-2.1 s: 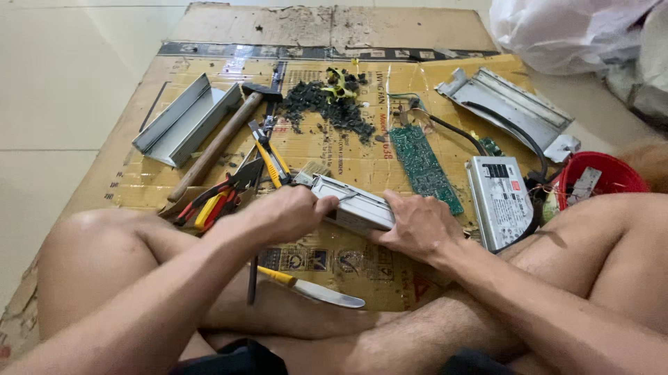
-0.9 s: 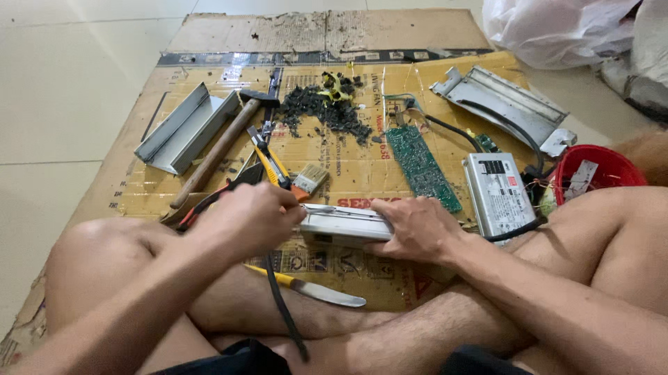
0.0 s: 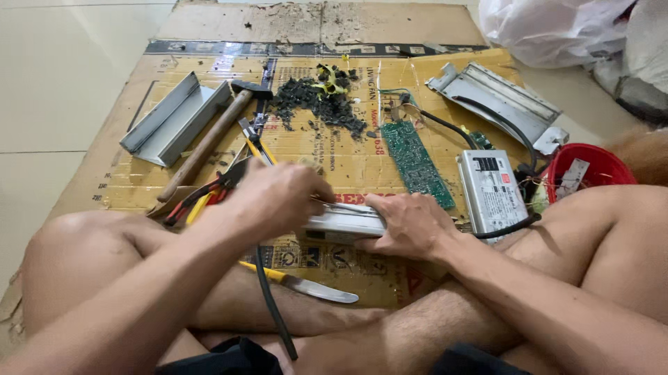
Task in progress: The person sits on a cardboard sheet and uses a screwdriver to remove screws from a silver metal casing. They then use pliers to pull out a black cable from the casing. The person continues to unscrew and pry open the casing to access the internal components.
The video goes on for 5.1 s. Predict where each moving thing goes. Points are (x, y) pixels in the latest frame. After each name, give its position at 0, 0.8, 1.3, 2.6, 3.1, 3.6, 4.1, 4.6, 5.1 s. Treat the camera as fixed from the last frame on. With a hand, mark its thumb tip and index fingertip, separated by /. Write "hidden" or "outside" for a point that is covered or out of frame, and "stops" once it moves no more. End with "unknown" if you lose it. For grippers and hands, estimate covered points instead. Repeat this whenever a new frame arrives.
flat screwdriver with amber handle: (313, 203) (315, 236) (328, 231) (335, 231) (328, 232) (325, 226) (318, 227) (333, 229) (339, 225)
left hand: (321, 212)/(334, 206) (324, 228)/(313, 248) (328, 220)/(338, 250) (339, 222)/(330, 244) (331, 224)/(324, 249) (332, 217)/(332, 247) (327, 214)/(319, 242) (336, 216)/(336, 247) (338, 215)/(357, 252)
right hand: (362, 244)/(372, 218) (374, 253)/(392, 216) (367, 244)/(370, 203) (349, 231)/(365, 200) (346, 230)/(355, 197) (345, 228)/(357, 210) (354, 231)/(362, 211) (344, 231)/(365, 210) (342, 237)/(372, 214)

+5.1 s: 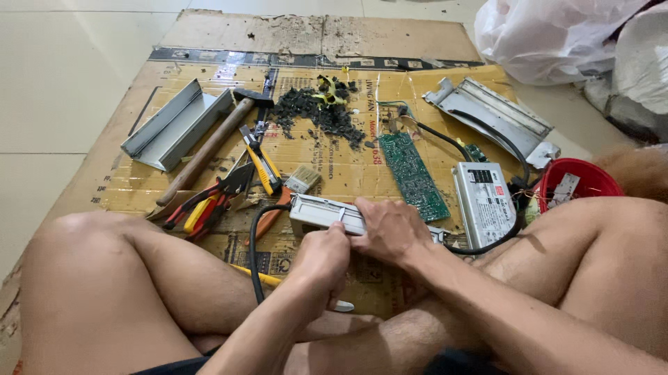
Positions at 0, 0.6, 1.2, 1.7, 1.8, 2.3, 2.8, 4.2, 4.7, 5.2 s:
flat screwdriver with amber handle: (336, 232) (355, 233) (323, 240) (317, 238) (318, 237) (327, 236) (333, 235) (342, 234) stops
left hand: (335, 222)/(353, 260) (348, 220)/(364, 253) (330, 245)/(325, 254) (324, 233)/(310, 258) (325, 233)/(315, 252) (335, 230)/(326, 261) (344, 227)/(336, 265) (349, 221)/(350, 246) stops
right hand: (338, 245)/(369, 222) (364, 219)/(367, 222) (346, 206)/(349, 209) (341, 231)/(347, 202) (337, 229)/(359, 221) (341, 224)/(363, 220) (343, 227)/(360, 212) (350, 229)/(366, 219) (349, 225)/(371, 217) (348, 223)/(369, 219)

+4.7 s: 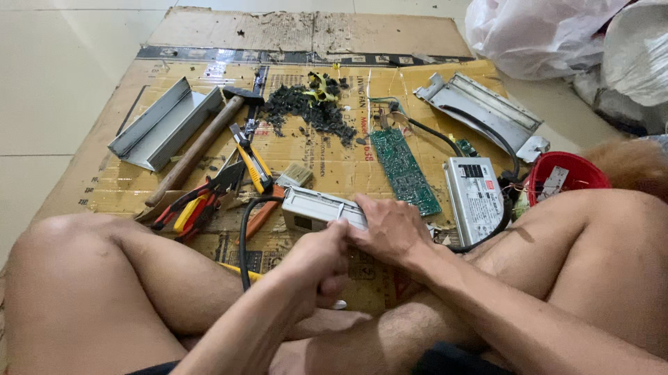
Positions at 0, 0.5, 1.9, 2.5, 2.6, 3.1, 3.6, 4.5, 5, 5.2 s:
flat screwdriver with amber handle: (334, 231) (333, 230) (339, 231) (322, 233) (323, 233) (328, 233) (304, 225) (321, 262) stops
paintbrush with orange handle: (281, 189) (281, 189) (281, 189) (281, 189) (281, 189) (281, 189) (281, 189) (281, 189) (263, 186) (255, 129)
left hand: (342, 218)/(343, 246) (344, 220)/(345, 248) (347, 214)/(348, 243) (327, 232)/(311, 250) (330, 232)/(317, 253) (334, 237)/(319, 258) (316, 230)/(298, 244) (257, 202)/(256, 214) (265, 207)/(261, 212) (247, 144)/(260, 138)
right hand: (341, 223)/(363, 214) (339, 221)/(361, 217) (336, 219)/(366, 221) (352, 242)/(373, 221) (354, 244)/(369, 216) (354, 247)/(372, 224) (357, 242)/(375, 220) (414, 251)/(423, 231) (415, 247)/(423, 230) (408, 241)/(423, 226)

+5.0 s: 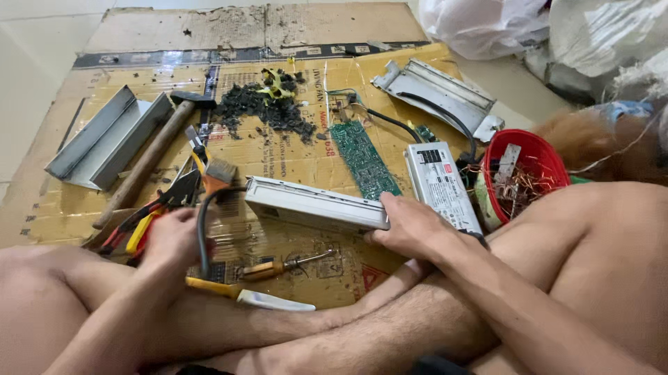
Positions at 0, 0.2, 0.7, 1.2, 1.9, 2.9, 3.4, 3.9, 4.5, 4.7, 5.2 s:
flat screwdriver with amber handle: (285, 266) (285, 266) (285, 266) (285, 266) (285, 266) (285, 266) (285, 266) (291, 268) (300, 271) (268, 259) (265, 240)
paintbrush with orange handle: (212, 195) (177, 139) (247, 173) (306, 196) (313, 214) (302, 193) (242, 181) (201, 227) stops
left hand: (219, 216)/(218, 221) (176, 156)/(195, 146) (242, 174)/(264, 170) (311, 196)/(321, 198) (281, 189)/(299, 206) (298, 160)/(307, 196) (230, 165)/(235, 187) (314, 244)/(309, 263) (309, 275)/(302, 278) (267, 267)/(273, 271) (271, 239)/(275, 239)
right hand: (377, 239)/(385, 221) (370, 234)/(384, 217) (372, 235)/(385, 218) (371, 240)/(382, 220) (355, 242)/(368, 218) (347, 234)/(368, 215) (358, 232)/(371, 211) (316, 206)/(335, 197) (292, 190)/(317, 197) (292, 186)/(314, 196) (313, 196)/(324, 199)

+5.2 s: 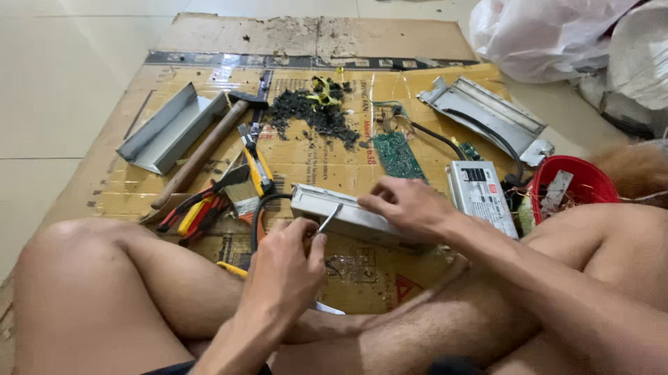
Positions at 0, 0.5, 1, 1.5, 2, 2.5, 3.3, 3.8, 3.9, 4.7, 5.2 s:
flat screwdriver with amber handle: (315, 235) (329, 226) (347, 220) (350, 216) (346, 216) (343, 222) (343, 229) (344, 216) (348, 220) (348, 221) (342, 218)
left hand: (321, 236)/(322, 236) (335, 225)/(324, 236) (347, 213)/(358, 242) (353, 209)/(363, 239) (353, 213)/(348, 246) (348, 214)/(339, 241) (349, 225)/(338, 253) (349, 212)/(340, 223) (350, 230)/(345, 248) (350, 224)/(337, 243) (348, 216)/(334, 236)
right hand: (361, 200)/(368, 204) (363, 239)/(380, 214) (365, 237)/(387, 216) (369, 232)/(388, 216) (368, 231)/(387, 217) (365, 238)/(385, 216) (363, 240)/(384, 219) (360, 232)/(384, 217) (364, 239)/(386, 219) (367, 236)/(390, 223) (358, 232)/(381, 214)

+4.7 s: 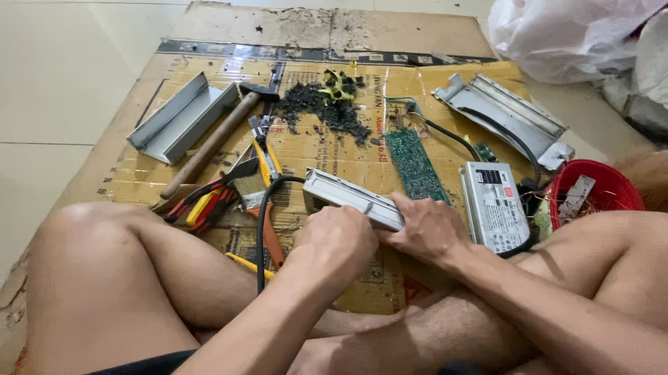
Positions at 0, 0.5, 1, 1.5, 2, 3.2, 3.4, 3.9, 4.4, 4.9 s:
silver metal power supply casing with black cables: (361, 204) (358, 204) (357, 203) (359, 203) (357, 199) (352, 233) (352, 233) (352, 225) stops
flat screwdriver with amber handle: (357, 221) (351, 217) (355, 223) (343, 213) (364, 220) (345, 249) (338, 250) (345, 246) (346, 240) (350, 239)
left hand: (359, 224)/(344, 242) (356, 215)/(341, 235) (372, 226)/(361, 256) (352, 203)/(341, 231) (367, 211)/(366, 244) (345, 241)/(342, 276) (351, 246)/(334, 272) (356, 242)/(339, 271) (356, 236)/(341, 268) (359, 240)/(348, 263)
right hand: (375, 236)/(399, 223) (365, 232)/(390, 214) (370, 236)/(395, 217) (373, 232)/(393, 211) (377, 233)/(396, 217) (368, 263)/(390, 231) (366, 259)/(390, 230) (361, 254)/(391, 226) (361, 251)/(385, 219) (363, 252)/(390, 223)

